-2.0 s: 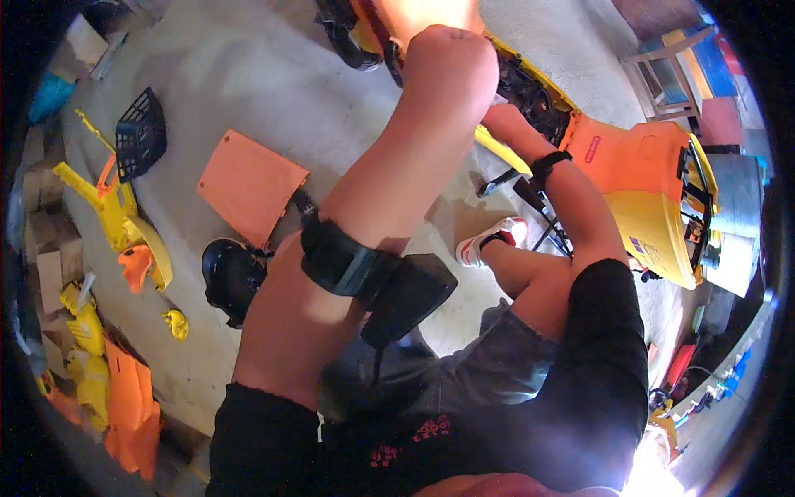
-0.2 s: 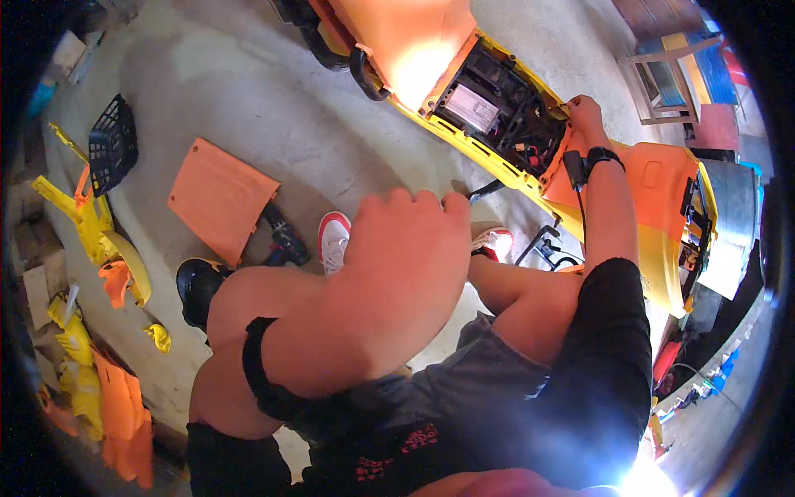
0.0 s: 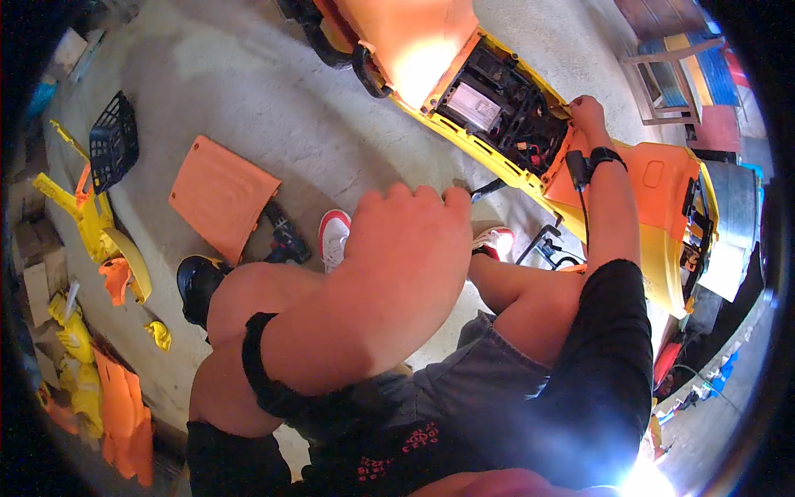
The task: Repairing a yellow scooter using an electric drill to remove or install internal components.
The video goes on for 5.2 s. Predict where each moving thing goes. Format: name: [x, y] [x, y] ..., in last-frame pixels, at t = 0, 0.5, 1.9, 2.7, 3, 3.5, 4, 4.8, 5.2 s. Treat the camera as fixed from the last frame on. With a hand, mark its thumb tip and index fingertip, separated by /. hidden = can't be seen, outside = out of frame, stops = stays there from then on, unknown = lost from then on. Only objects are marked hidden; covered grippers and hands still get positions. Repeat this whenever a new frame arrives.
left hand: [448, 231]/[435, 218] [446, 234]/[440, 216] [464, 238]/[458, 224] [459, 246]/[456, 229] [462, 245]/[457, 229] [456, 247]/[452, 230] [458, 256]/[453, 237] [457, 258]/[452, 241] [458, 255]/[455, 232]

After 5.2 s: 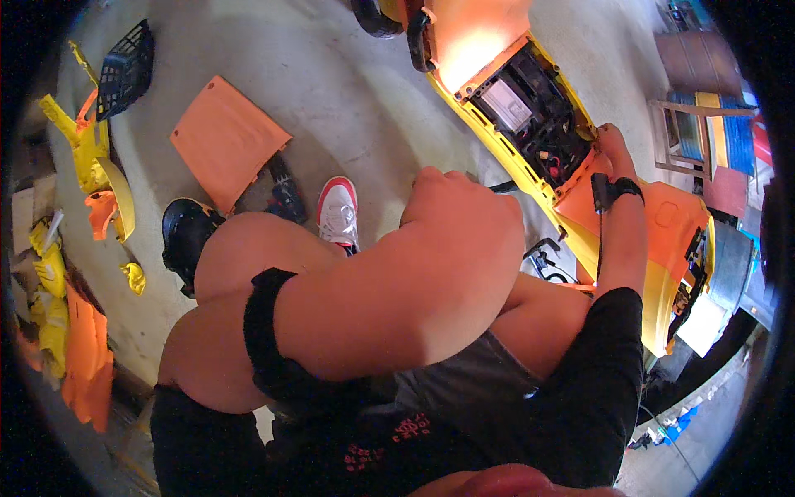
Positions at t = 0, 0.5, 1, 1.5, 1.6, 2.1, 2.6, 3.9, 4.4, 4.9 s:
right hand: [585, 128]/[588, 128] [582, 114]/[583, 118] [581, 113]/[584, 123] [579, 118]/[581, 115] [584, 118]/[588, 115] [580, 118]/[582, 105] [583, 115]/[585, 124] [574, 115]/[578, 114] [580, 114]/[585, 109] [580, 111]/[584, 106]

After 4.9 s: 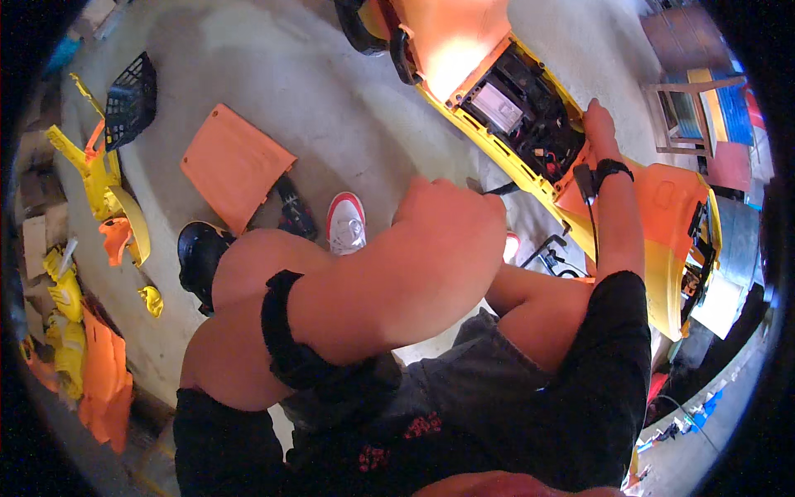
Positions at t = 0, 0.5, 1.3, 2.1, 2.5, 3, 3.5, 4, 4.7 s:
left hand: [470, 242]/[473, 222] [475, 234]/[472, 217] [477, 235]/[475, 216] [476, 241]/[472, 217] [474, 241]/[469, 219] [474, 239]/[469, 218] [474, 241]/[468, 219] [474, 240]/[469, 217] [454, 252]/[446, 246]
right hand: [587, 110]/[591, 104] [589, 110]/[592, 120] [588, 111]/[593, 113] [589, 112]/[594, 113] [585, 113]/[589, 111] [587, 113]/[590, 116] [587, 116]/[591, 112] [585, 114]/[591, 115] [554, 103]/[566, 111]

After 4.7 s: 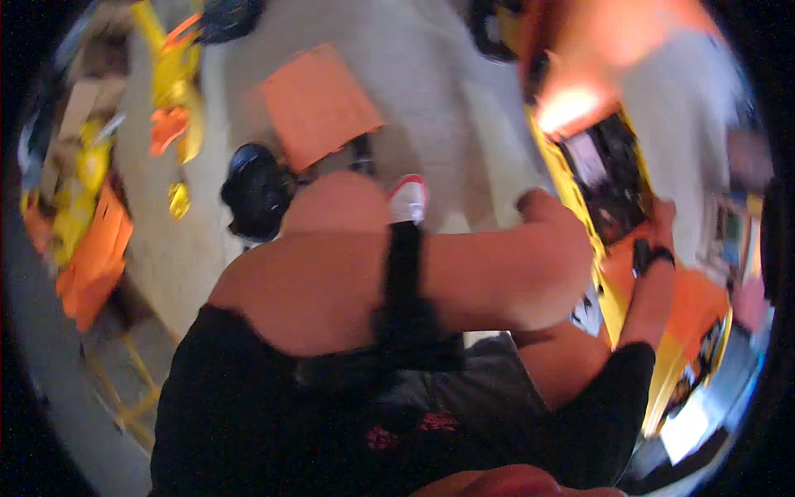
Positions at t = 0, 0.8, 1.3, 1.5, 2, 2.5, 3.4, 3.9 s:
left hand: [534, 278]/[530, 269] [548, 274]/[557, 271] [542, 286]/[544, 274] [555, 283]/[563, 266] [557, 270]/[566, 255] [556, 277]/[566, 260] [560, 283]/[565, 265] [549, 286]/[562, 268]
right hand: [648, 192]/[655, 204] [672, 215]/[666, 223] [654, 212]/[659, 215] [672, 221]/[674, 228] [670, 216]/[673, 220] [668, 215]/[671, 218] [666, 219]/[672, 217] [669, 213]/[670, 213]

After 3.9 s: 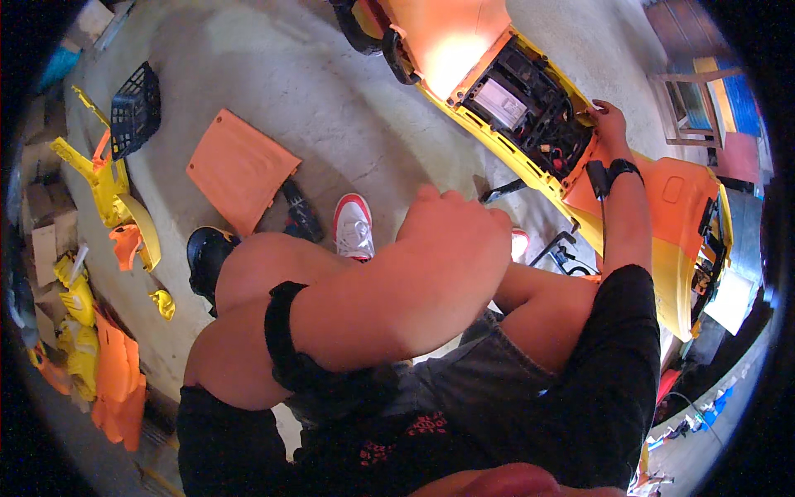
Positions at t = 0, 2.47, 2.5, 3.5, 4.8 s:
small dark hand tool: [591, 111] [540, 353] [543, 357] [537, 358] [519, 379]
left hand: [472, 260]/[479, 234] [212, 270]/[213, 269] [218, 272]/[218, 269] [307, 290]/[305, 286] [236, 337]/[231, 333]
right hand: [592, 106]/[594, 105] [526, 352]/[528, 334] [529, 354]/[532, 336] [522, 351]/[527, 336] [504, 375]/[511, 354]

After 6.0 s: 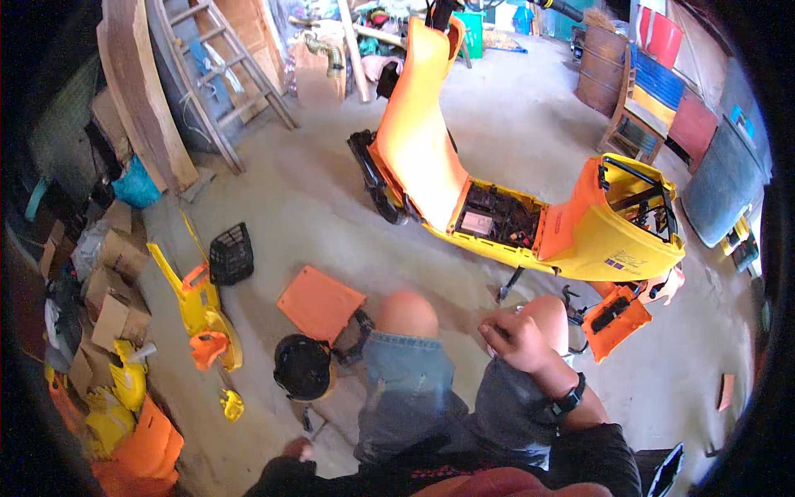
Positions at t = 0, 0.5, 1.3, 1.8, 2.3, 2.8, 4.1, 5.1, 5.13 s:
small dark hand tool: [501, 332] [515, 318] hidden hidden hidden hidden hidden hidden hidden
left hand: [312, 447]/[310, 444] [342, 461]/[341, 461] [389, 242]/[386, 246] [469, 241]/[459, 241] [460, 244]/[451, 245] [460, 245]/[453, 246] [505, 263]/[507, 252] [499, 260]/[506, 249] [498, 258]/[505, 247]
right hand: [486, 330]/[487, 327] [504, 321]/[510, 319] [507, 236]/[505, 236] [610, 215]/[615, 209] [610, 213]/[618, 213] [613, 211]/[626, 217] [586, 227]/[585, 237] [586, 217]/[586, 226] [584, 215]/[584, 225]

